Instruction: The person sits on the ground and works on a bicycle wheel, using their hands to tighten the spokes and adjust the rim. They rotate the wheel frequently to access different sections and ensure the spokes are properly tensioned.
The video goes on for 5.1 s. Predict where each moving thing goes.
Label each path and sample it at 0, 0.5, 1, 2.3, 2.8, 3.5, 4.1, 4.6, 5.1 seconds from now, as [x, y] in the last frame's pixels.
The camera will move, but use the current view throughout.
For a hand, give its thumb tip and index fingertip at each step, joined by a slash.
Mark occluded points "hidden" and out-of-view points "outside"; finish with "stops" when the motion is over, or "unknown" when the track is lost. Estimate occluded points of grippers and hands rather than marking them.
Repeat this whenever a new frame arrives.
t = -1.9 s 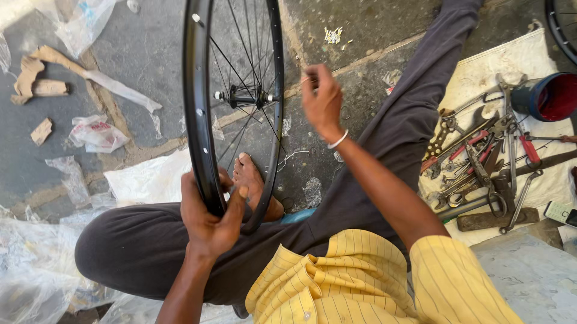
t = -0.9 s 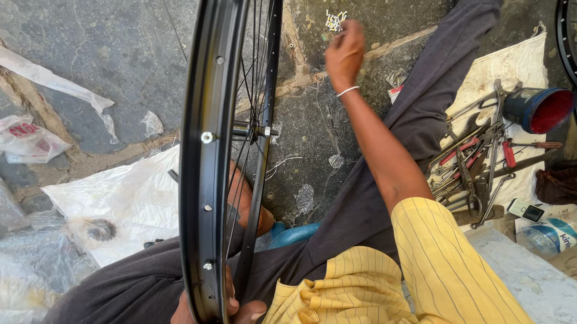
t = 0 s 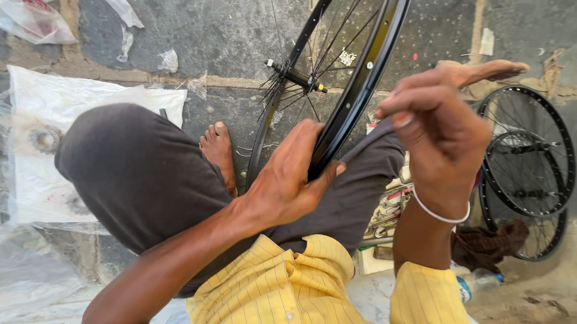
black spoked bicycle wheel: [314, 83] [299, 106] [300, 107] [326, 107] [310, 81] [310, 51] [347, 83] [338, 97] [340, 92]
left hand: [341, 166]/[327, 136] [341, 179]/[334, 143] [330, 174]/[330, 142] [279, 177]/[265, 136] [282, 213]/[251, 139] [299, 152]/[283, 134] [353, 148]/[351, 106] [345, 156]/[348, 121] [342, 155]/[335, 132]
right hand: [392, 115]/[393, 111] [337, 155]/[339, 129] [326, 165]/[331, 152] [268, 172]/[244, 161] [327, 80]/[319, 83] [339, 76]/[347, 72] [363, 131]/[366, 109] [352, 135]/[357, 121] [373, 123]/[378, 115]

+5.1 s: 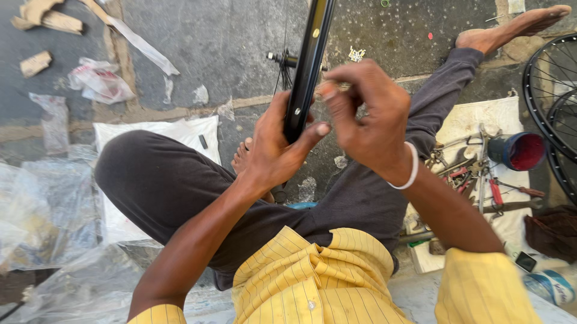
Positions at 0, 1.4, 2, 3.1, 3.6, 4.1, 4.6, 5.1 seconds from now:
black spoked bicycle wheel: [299, 67] [297, 65] [301, 70] [305, 69] [308, 75] [301, 82] [298, 85] [302, 91]
left hand: [314, 126]/[306, 106] [253, 129]/[255, 130] [257, 137]/[261, 137] [266, 136]/[269, 134] [273, 145]/[274, 130] [271, 138]/[272, 135] [243, 107]/[244, 103] [228, 122]/[229, 134]
right hand: [327, 85]/[332, 78] [308, 95]/[310, 93] [322, 77]/[322, 70] unknown

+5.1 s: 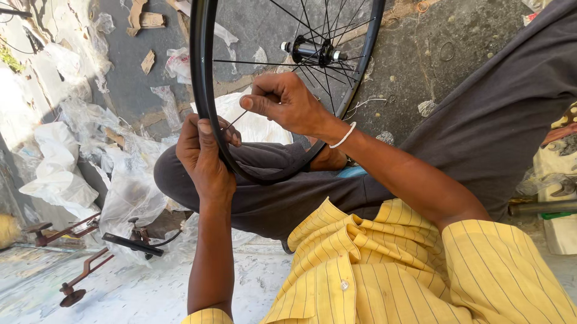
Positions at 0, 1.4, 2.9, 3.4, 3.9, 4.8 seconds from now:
black spoked bicycle wheel: [298, 54] [308, 54] [274, 44] [282, 28] [296, 15] [285, 20]
left hand: [202, 124]/[217, 130] [208, 129]/[219, 133] [191, 112]/[229, 104] [226, 113]/[254, 123] [239, 113]/[262, 120] [237, 117]/[264, 120]
right hand: [244, 104]/[264, 113] [252, 104]/[269, 115] [301, 71]/[300, 67] [401, 5]/outside outside outside

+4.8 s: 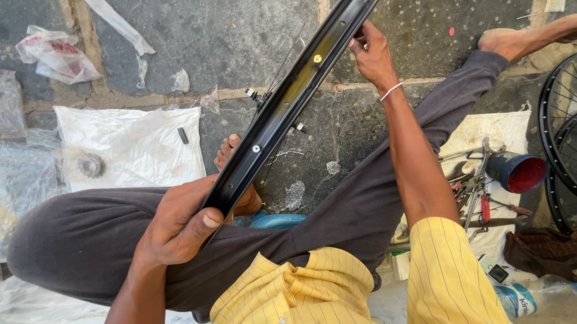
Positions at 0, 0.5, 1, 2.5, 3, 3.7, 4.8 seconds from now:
black spoked bicycle wheel: [284, 108] [285, 115] [283, 135] [303, 139] [304, 137] [311, 142] [315, 124]
left hand: [214, 216]/[232, 207] [215, 227]/[235, 216] [224, 229]/[242, 221] [196, 233]/[198, 233] [203, 237]/[205, 238] [207, 235]/[211, 233] [305, 113]/[292, 85]
right hand: [343, 39]/[348, 32] [379, 7]/[377, 2] [385, 28]/[393, 34] [232, 190]/[237, 184] [234, 191]/[236, 185] [248, 193]/[244, 187] [321, 79]/[336, 50]

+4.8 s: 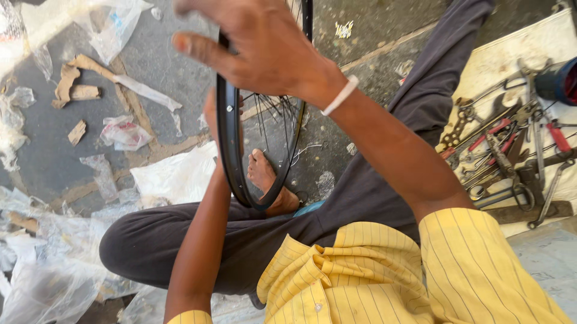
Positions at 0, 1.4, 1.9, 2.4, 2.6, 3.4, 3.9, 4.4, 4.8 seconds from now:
black spoked bicycle wheel: [263, 97] [264, 83] [267, 88] [238, 101] [247, 97] [261, 80] [263, 71] [264, 68] [267, 75]
left hand: [245, 89]/[236, 77] [239, 103]/[235, 107] [225, 33]/[225, 32] [266, 180]/[216, 146] [279, 164]/[242, 142] [282, 154]/[250, 125] [279, 141]/[245, 110] [279, 139]/[246, 105] [281, 140]/[245, 101]
right hand: [189, 45]/[205, 29] [192, 51]/[209, 43] [207, 59]/[223, 49] unknown

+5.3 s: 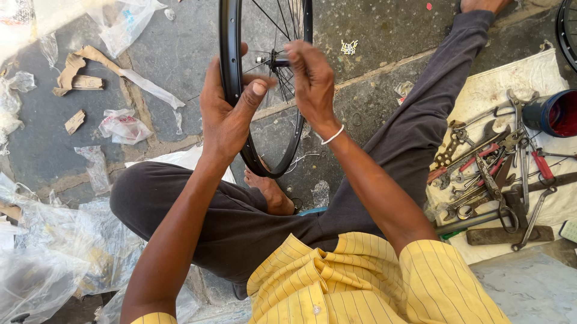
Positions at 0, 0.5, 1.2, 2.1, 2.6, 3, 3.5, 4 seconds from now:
black spoked bicycle wheel: [270, 63] [256, 41] [242, 55] [246, 49] [256, 45] [252, 66] [252, 72] [255, 75]
left hand: [263, 87]/[246, 53] [261, 97]/[237, 79] [262, 135]/[238, 124] [268, 116]/[246, 96] [296, 96]/[275, 82] [304, 96]/[282, 74] [307, 99]/[285, 76] [284, 103]/[275, 101]
right hand: [286, 61]/[281, 58] [346, 63]/[350, 57] [340, 53]/[342, 46] [347, 66]/[344, 58] outside [275, 78]/[257, 55] [277, 78]/[269, 57] [276, 78]/[276, 58]

